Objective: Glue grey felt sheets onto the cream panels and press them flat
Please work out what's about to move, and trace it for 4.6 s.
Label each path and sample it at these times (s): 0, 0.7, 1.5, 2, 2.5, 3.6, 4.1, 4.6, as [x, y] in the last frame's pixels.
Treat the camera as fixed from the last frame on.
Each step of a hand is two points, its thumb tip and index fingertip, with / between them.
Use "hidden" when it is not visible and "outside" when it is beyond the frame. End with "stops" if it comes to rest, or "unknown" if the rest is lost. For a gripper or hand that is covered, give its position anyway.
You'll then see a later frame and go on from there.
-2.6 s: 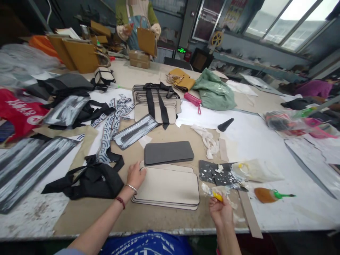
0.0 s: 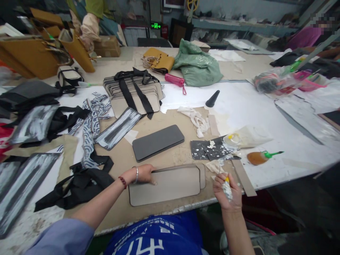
yellow-handled glue brush: [227, 186] [202, 167] [217, 170] [156, 173] [180, 165] [164, 179] [190, 172] [225, 178]
cream panel: [165, 185] [166, 180] [170, 177] stops
left hand: [155, 185]/[157, 180] [139, 188]/[134, 179] [144, 192]/[144, 184] [147, 204]/[150, 192] [146, 203]/[150, 192] [138, 205]/[143, 198] unknown
right hand: [228, 175]/[228, 178] [208, 159]/[207, 163] [222, 164]/[218, 166] [161, 167]/[162, 168] [184, 162]/[185, 162] [167, 175]/[167, 175] [205, 168]/[193, 169] [219, 164]/[217, 172]

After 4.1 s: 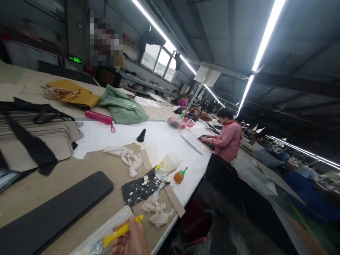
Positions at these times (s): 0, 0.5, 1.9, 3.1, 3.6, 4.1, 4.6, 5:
yellow-handled glue brush: [118, 233] [157, 212] outside outside [129, 243] outside outside [148, 229]
right hand: [134, 216]/[123, 225] [150, 201]/[151, 211] [82, 248]/[81, 253] outside [124, 250]/[124, 240] outside outside [146, 229]/[145, 226]

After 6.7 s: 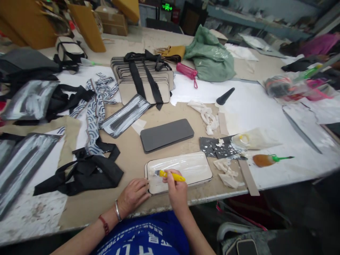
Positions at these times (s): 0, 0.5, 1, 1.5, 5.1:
yellow-handled glue brush: [169, 175] [226, 167] [227, 188] [173, 200] hidden
right hand: [172, 175]/[168, 173] [225, 164]/[222, 163] [217, 188]/[215, 182] [176, 200]/[172, 194] [158, 110]/[157, 111]

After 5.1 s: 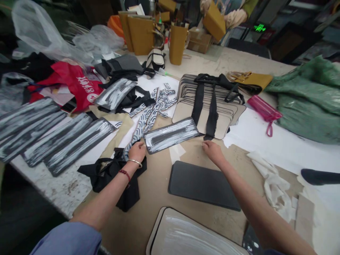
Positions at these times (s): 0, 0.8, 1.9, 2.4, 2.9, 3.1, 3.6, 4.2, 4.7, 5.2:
grey felt sheet: [204, 185] [203, 184] [215, 188] [256, 214] outside outside outside outside outside outside
right hand: [203, 144]/[201, 143] [233, 199]/[239, 195] [192, 186]/[189, 186] [283, 228]/[274, 238] outside outside outside outside outside outside

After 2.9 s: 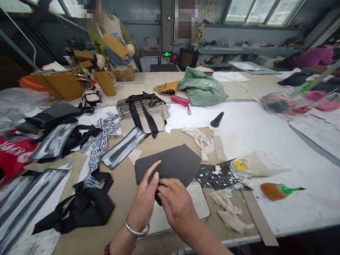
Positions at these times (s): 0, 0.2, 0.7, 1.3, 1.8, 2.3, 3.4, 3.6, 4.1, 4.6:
grey felt sheet: [175, 167] [174, 195] outside [177, 221] [173, 206] stops
left hand: [161, 175]/[158, 164] [149, 194]/[153, 181] [140, 232]/[142, 230] [138, 224]/[139, 233] [140, 210]/[139, 219] [141, 210]/[140, 219] [143, 210]/[140, 218] [143, 210]/[140, 217] [141, 210]/[140, 217] [140, 210]/[138, 214]
right hand: [164, 196]/[155, 191] [197, 180]/[200, 166] [209, 234]/[201, 230] [203, 204]/[204, 206] [198, 193]/[202, 198] stops

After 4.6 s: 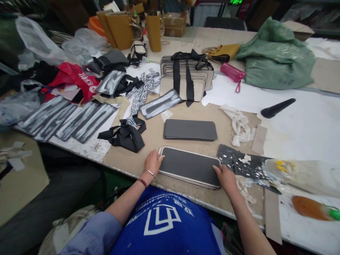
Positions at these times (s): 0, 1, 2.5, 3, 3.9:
left hand: [162, 156]/[160, 158] [183, 166]/[184, 153] [164, 159]/[164, 152] [170, 158]/[169, 157] unknown
right hand: [214, 167]/[218, 172] [189, 166]/[194, 152] [219, 168]/[222, 162] [229, 161]/[223, 168] unknown

